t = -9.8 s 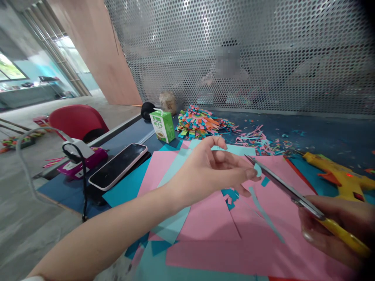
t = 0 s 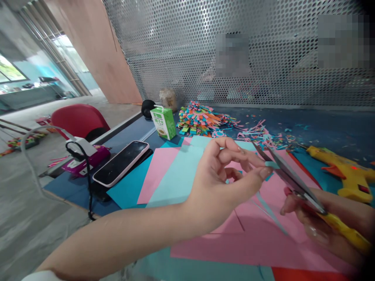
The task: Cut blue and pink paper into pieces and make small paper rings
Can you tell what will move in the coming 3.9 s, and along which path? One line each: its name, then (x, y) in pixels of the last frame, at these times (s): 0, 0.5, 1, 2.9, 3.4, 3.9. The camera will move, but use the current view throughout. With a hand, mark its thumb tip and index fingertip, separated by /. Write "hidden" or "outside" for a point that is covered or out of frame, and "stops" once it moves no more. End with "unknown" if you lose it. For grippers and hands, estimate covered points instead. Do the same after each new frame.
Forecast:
yellow-handled scissors: hidden hidden (313, 202) (311, 202) (310, 201) (308, 188)
left hand: (292, 170)/(238, 157) (294, 168)/(237, 156) (289, 167)/(237, 155) (280, 168)/(239, 154) (268, 166)/(237, 156) (266, 168)/(241, 160)

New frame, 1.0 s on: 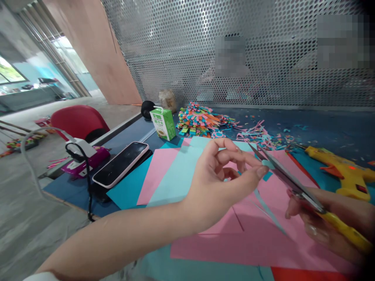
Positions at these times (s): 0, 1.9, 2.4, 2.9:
yellow-handled scissors: (312, 202) (309, 202) (309, 201) (306, 188)
left hand: (286, 168)/(236, 156) (278, 168)/(237, 154) (266, 166)/(236, 157) (265, 168)/(240, 161)
right hand: (286, 218)/(286, 215) (286, 215)/(296, 223) (291, 215)/(298, 224) (289, 198)/(303, 220)

